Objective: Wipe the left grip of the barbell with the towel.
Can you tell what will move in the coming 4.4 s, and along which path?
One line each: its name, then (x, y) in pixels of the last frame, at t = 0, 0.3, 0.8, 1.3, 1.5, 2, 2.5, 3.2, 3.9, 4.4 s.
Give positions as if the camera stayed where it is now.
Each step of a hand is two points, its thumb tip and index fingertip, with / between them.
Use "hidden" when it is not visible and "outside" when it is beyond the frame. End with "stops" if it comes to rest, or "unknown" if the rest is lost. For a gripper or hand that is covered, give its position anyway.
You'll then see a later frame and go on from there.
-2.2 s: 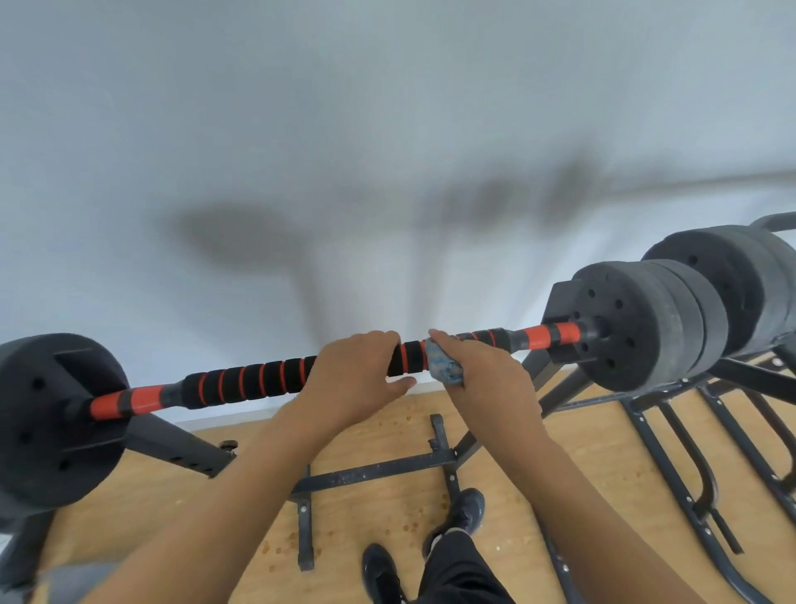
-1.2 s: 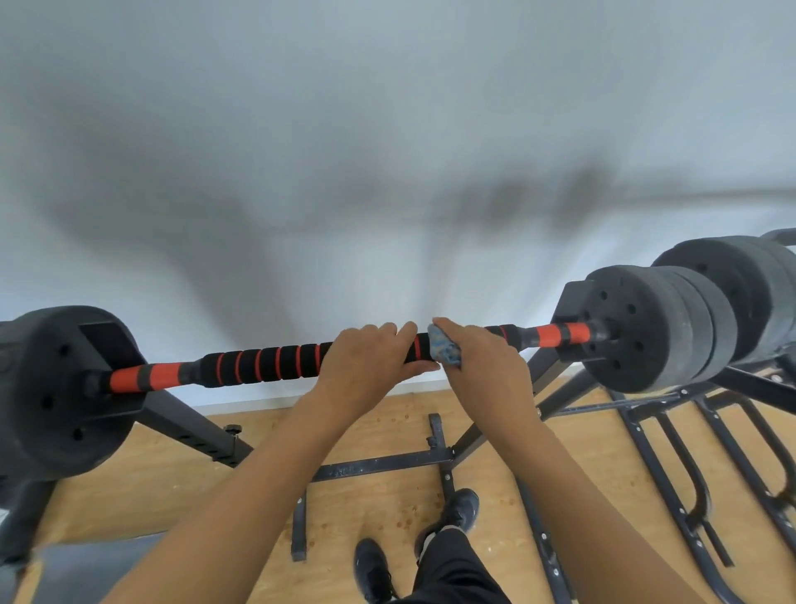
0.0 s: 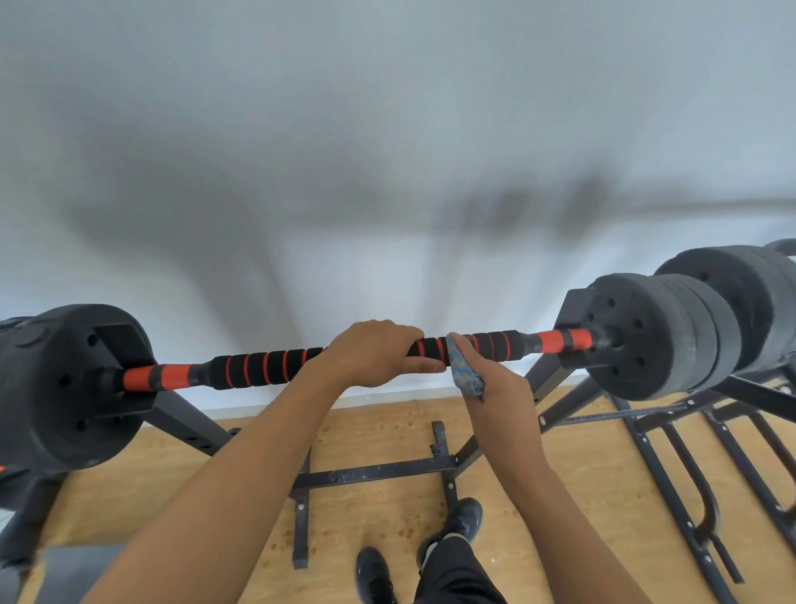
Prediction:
blue-grey towel: (463, 370) (476, 391) (462, 360) (470, 379) (485, 362) (463, 375) (471, 357) (476, 417) (489, 399) (498, 319)
left hand: (441, 362)/(406, 355) (445, 354)/(408, 363) (448, 361)/(415, 347) (449, 335)/(424, 361) (445, 362)/(412, 345) (440, 357)/(407, 361) (443, 366)/(415, 343) (444, 342)/(418, 369) (453, 356)/(418, 362) (461, 371)/(424, 355)
right hand: (469, 380)/(458, 328) (476, 400)/(465, 350) (469, 365)/(452, 325) (476, 389)/(463, 333) (484, 369)/(476, 323) (471, 392)/(463, 329) (472, 364)/(470, 309) (475, 427)/(466, 368) (488, 405)/(475, 354) (505, 324)/(497, 336)

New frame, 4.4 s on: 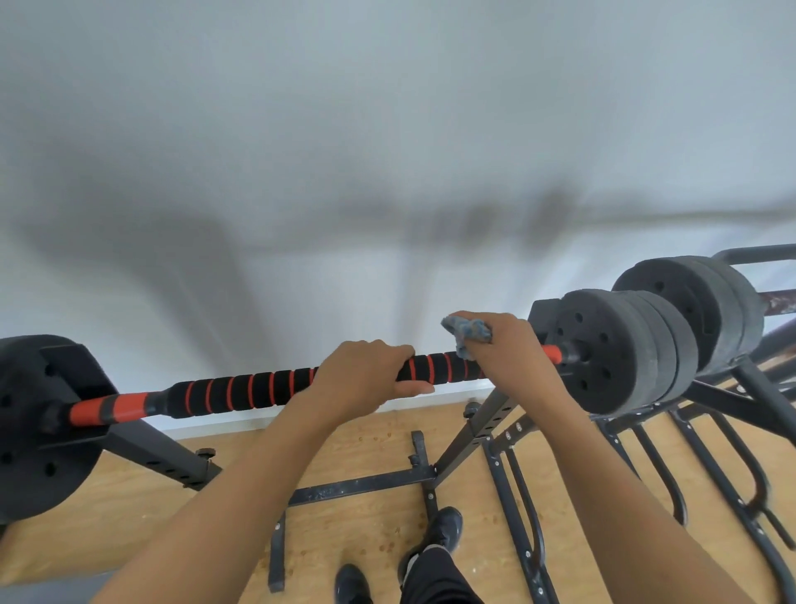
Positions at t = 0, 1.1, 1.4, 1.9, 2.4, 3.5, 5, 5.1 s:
blue-grey towel: (466, 331) (439, 348) (459, 392) (451, 382) (464, 362) (485, 407) (477, 431) (481, 374)
left hand: (431, 384)/(395, 369) (422, 385)/(391, 371) (424, 388)/(394, 374) (435, 392)/(404, 386) (429, 383)/(404, 371) (437, 387)/(421, 381) (423, 380)/(406, 372) (422, 380)/(407, 369)
right hand: (474, 336)/(466, 347) (445, 348)/(447, 365) (464, 393)/(445, 372) (461, 387)/(436, 369) (473, 365)/(461, 368) (495, 408)/(468, 356) (473, 434)/(455, 386) (475, 380)/(463, 343)

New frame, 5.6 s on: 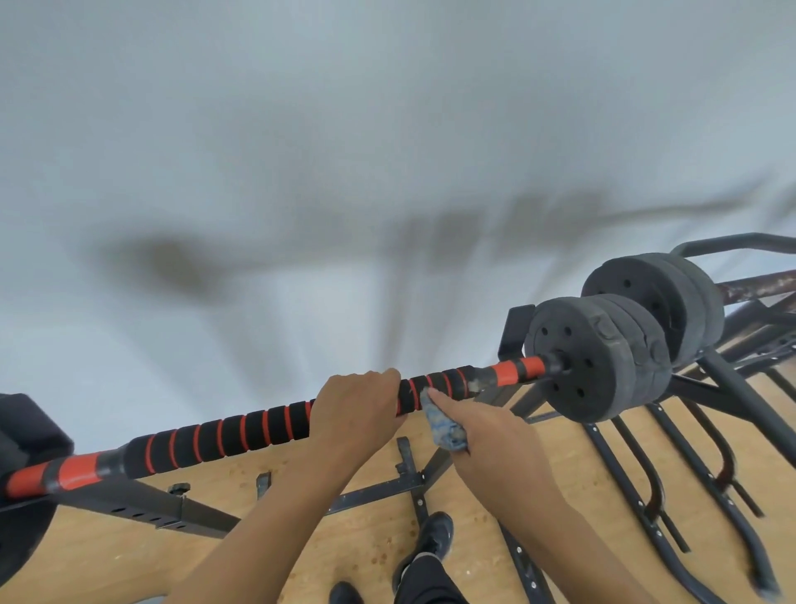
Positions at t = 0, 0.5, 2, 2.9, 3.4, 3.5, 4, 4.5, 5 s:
blue-grey towel: (443, 423) (443, 411) (458, 354) (464, 370) (486, 375) (477, 345) (470, 417) (437, 389) (431, 358)
barbell with black and red foam grip: (325, 415) (327, 416) (324, 414) (327, 405) (328, 401) stops
left hand: (410, 397)/(386, 392) (408, 394)/(386, 391) (372, 400)/(375, 398) (425, 405)/(418, 388) (438, 403)/(418, 390) (443, 397)/(425, 376) (446, 384)/(413, 373) (422, 380)/(402, 384) (423, 387)/(391, 371)
right hand: (449, 429)/(429, 370) (457, 422)/(434, 364) (471, 359)/(458, 359) (465, 371)/(460, 324) (476, 382)/(475, 335) (480, 349)/(466, 308) (469, 432)/(462, 372) (447, 405)/(433, 345) (435, 355)/(425, 361)

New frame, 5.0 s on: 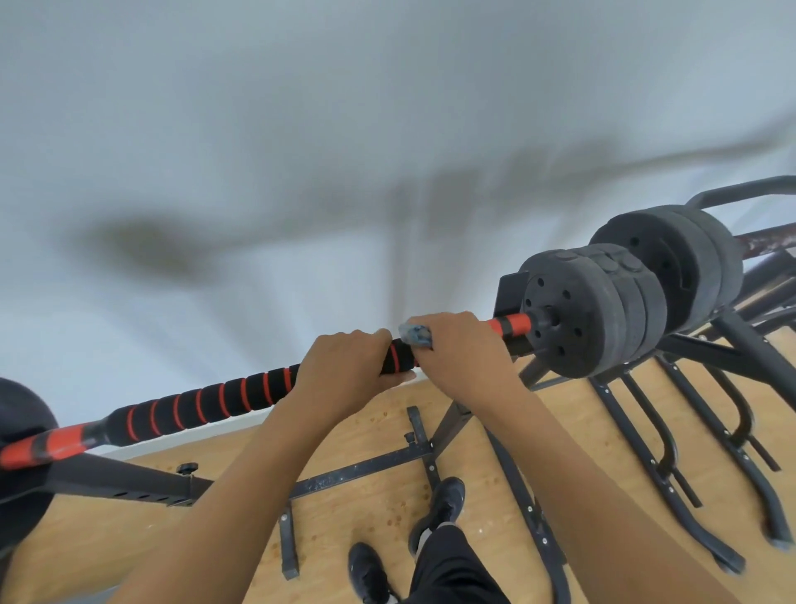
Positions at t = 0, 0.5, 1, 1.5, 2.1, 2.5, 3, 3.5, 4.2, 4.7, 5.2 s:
blue-grey towel: (417, 335) (448, 380) (428, 356) (419, 348) (448, 393) (451, 328) (474, 380) (460, 352) (455, 354) (451, 333) (443, 376)
barbell with black and red foam grip: (308, 380) (307, 376) (306, 380) (308, 386) (309, 383) (310, 375) (306, 379) (311, 387) (311, 395) stops
left hand: (411, 364)/(377, 349) (412, 373)/(385, 374) (412, 374)/(377, 378) (416, 368)/(387, 357) (414, 366)/(384, 363) (416, 373)/(390, 371) (416, 374)/(394, 368) (412, 372)/(388, 359) (409, 369)/(393, 355) (423, 374)/(389, 368) (412, 366)/(394, 368)
right hand: (420, 331)/(411, 338) (446, 387)/(432, 340) (438, 362)/(419, 322) (426, 345)/(412, 314) (450, 406)/(443, 341) (455, 337)/(440, 291) (475, 390)/(463, 332) (474, 366)/(464, 340) (457, 355)/(447, 346) (451, 338)/(434, 319) (453, 386)/(434, 326)

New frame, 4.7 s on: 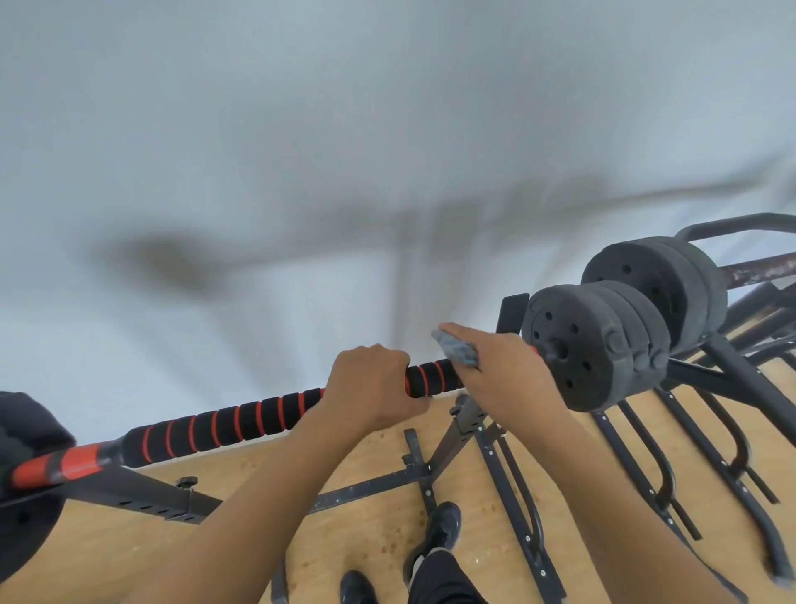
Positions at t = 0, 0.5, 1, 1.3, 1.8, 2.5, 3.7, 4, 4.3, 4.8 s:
blue-grey towel: (456, 349) (449, 389) (448, 387) (482, 371) (531, 361) (516, 355) (529, 348) (499, 359) (520, 334) (521, 335)
barbell with black and red foam grip: (323, 405) (319, 408) (320, 407) (321, 407) (321, 408) (325, 403) (336, 393) stops
left hand: (428, 388)/(396, 382) (418, 380)/(401, 382) (389, 392)/(391, 394) (391, 385)/(390, 391) (397, 395)/(391, 390) (423, 399)/(408, 371) (439, 363)/(414, 394) (449, 394)/(418, 370) (451, 383)/(427, 373) (456, 367)/(428, 388)
right hand: (457, 353)/(440, 336) (458, 399)/(441, 341) (463, 397)/(444, 340) (483, 381)/(461, 334) (536, 367)/(520, 333) (487, 372)/(481, 350) (535, 363)/(521, 335) (455, 386)/(449, 338) (519, 373)/(513, 334) (530, 380)/(517, 325)

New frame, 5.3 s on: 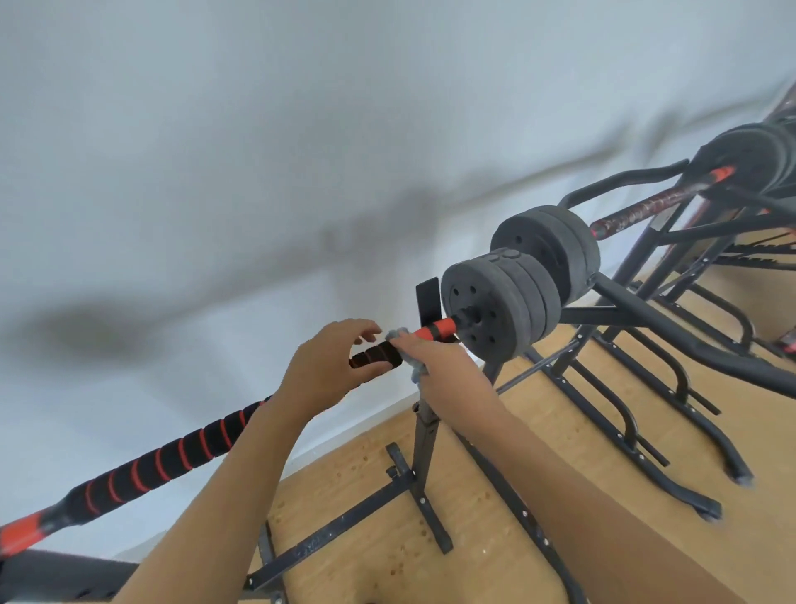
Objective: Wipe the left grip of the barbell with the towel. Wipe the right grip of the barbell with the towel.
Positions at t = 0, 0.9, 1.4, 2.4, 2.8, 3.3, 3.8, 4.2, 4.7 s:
blue-grey towel: (408, 351) outside outside outside (695, 172) (621, 179) (581, 236) (584, 233) (576, 239)
left hand: (389, 362)/(377, 334) outside outside outside/(781, 179) (685, 168)/(677, 167) (621, 182)/(617, 172) (577, 269)/(578, 229) (590, 265)/(589, 223) (584, 278)/(583, 234)
right hand: (427, 365)/(396, 332) outside outside outside (705, 156)/(698, 165) (640, 176)/(637, 179) (624, 215)/(618, 212) (620, 230)/(611, 218) (623, 230)/(612, 219)

